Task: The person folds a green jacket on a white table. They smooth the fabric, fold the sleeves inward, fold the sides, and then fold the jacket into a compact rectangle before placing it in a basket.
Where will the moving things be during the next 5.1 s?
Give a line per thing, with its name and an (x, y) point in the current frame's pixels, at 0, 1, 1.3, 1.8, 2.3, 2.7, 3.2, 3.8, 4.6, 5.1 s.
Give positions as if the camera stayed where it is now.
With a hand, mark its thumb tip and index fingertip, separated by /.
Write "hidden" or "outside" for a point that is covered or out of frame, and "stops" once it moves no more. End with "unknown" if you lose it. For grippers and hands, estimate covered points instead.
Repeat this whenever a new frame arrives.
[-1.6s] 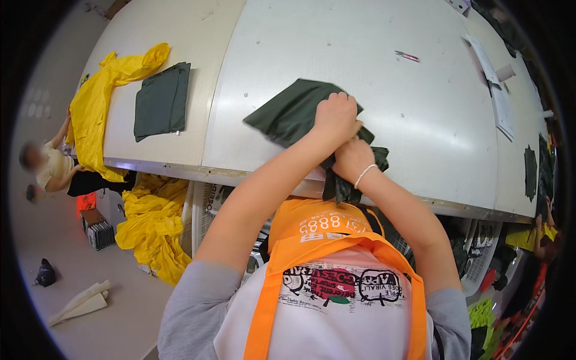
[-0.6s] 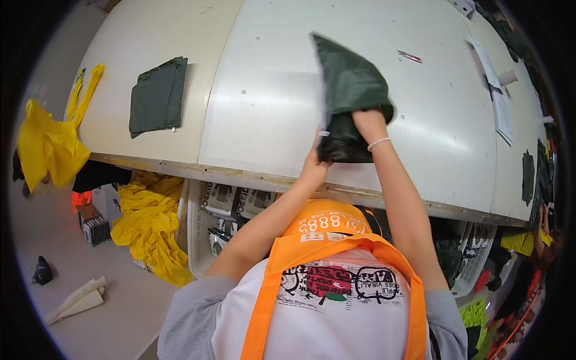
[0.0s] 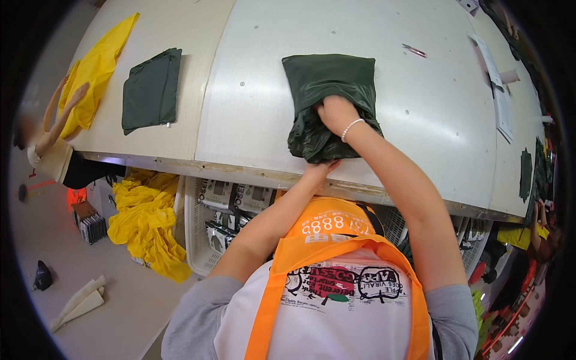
dark green storage pouch with printed label: (333, 85) (341, 88) (349, 79) (360, 73) (367, 70) (368, 76) (365, 83) (354, 105) (370, 109) (378, 116)
folded dark green jacket: (320, 139) (338, 134) (350, 123) (371, 116) (378, 110) (384, 117) (385, 127) (364, 164) (385, 161) (404, 143)
left hand: (333, 156)/(330, 142) (323, 142)/(327, 138) (340, 152)/(340, 143) (348, 117)/(379, 107) (368, 120)/(389, 94) (375, 130)/(393, 103) (376, 125)/(396, 113) (375, 154)/(390, 145) (401, 147)/(413, 131) (385, 171)/(387, 165)
right hand: (318, 107)/(324, 108) (310, 170)/(307, 148) (357, 155)/(353, 146) (359, 140)/(350, 137) (371, 136)/(364, 135) (383, 145)/(381, 143) (378, 144)/(381, 140) (380, 177)/(383, 170) (381, 177)/(382, 177) (385, 185)/(385, 186)

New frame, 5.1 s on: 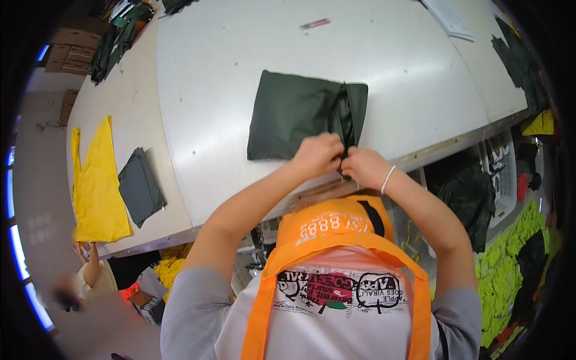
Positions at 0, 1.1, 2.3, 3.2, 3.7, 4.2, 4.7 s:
dark green storage pouch with printed label: (301, 114) (310, 117) (306, 137) (317, 149) (317, 150) (318, 145) (322, 142)
left hand: (339, 159)/(338, 153) (354, 130)/(355, 104) (359, 143)/(341, 112) (318, 105)/(308, 97) (316, 95)/(314, 99) (320, 93)/(315, 100) (317, 90)/(310, 97)
right hand: (345, 172)/(348, 173) (360, 125)/(366, 107) (363, 150)/(365, 148) (325, 99)/(324, 95) (323, 93)/(323, 92) (327, 94)/(327, 95) (370, 177)/(370, 177)

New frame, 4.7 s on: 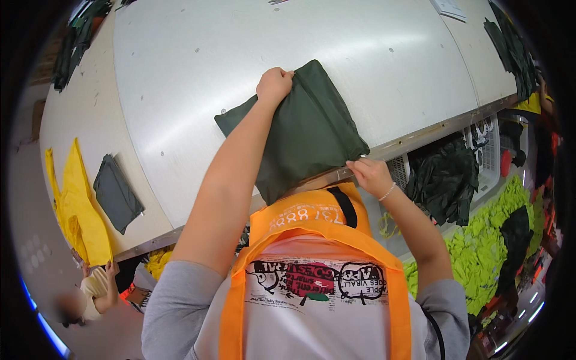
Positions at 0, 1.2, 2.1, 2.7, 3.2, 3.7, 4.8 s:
dark green storage pouch with printed label: (299, 130) (261, 285) hidden hidden hidden hidden hidden
dark green hooded jacket: hidden hidden (458, 185) (455, 175) (472, 184) (486, 215) (495, 210)
white plastic laundry basket: (423, 180) hidden (445, 157) (431, 151) stops
left hand: (292, 73)/(284, 80) (264, 306)/(255, 320) (376, 168)/(374, 152) (429, 129)/(418, 107) (434, 178)/(431, 163) (475, 175)/(471, 173) (458, 184)/(466, 182)
right hand: (352, 168)/(353, 168) (273, 272)/(258, 251) (419, 186)/(417, 186) (432, 164)/(432, 158) (463, 207)/(462, 199) (489, 270)/(491, 259) (522, 198)/(520, 190)

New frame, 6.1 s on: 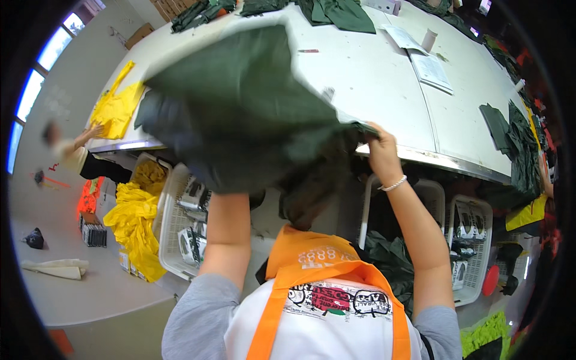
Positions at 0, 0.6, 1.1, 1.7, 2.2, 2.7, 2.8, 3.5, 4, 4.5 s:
dark green hooded jacket: (256, 121) (254, 157) (269, 154) (216, 155) (296, 61) (299, 60) (296, 56) (296, 64) (291, 71) (290, 72)
pink thread snips: (309, 50) (309, 50) (309, 50) (309, 50) (309, 50) (309, 50) (309, 50) (404, 100) (382, 73) (382, 73)
left hand: (255, 105)/(239, 96) (168, 100)/(151, 93) (236, 146)/(219, 144) (113, 106)/(115, 100) (243, 36)/(239, 44) (265, 73)/(260, 74) (266, 71)/(261, 73) (275, 105)/(269, 114) (294, 93)/(297, 97) (270, 80)/(265, 69)
right hand: (365, 141)/(352, 126) (417, 107)/(410, 92) unknown

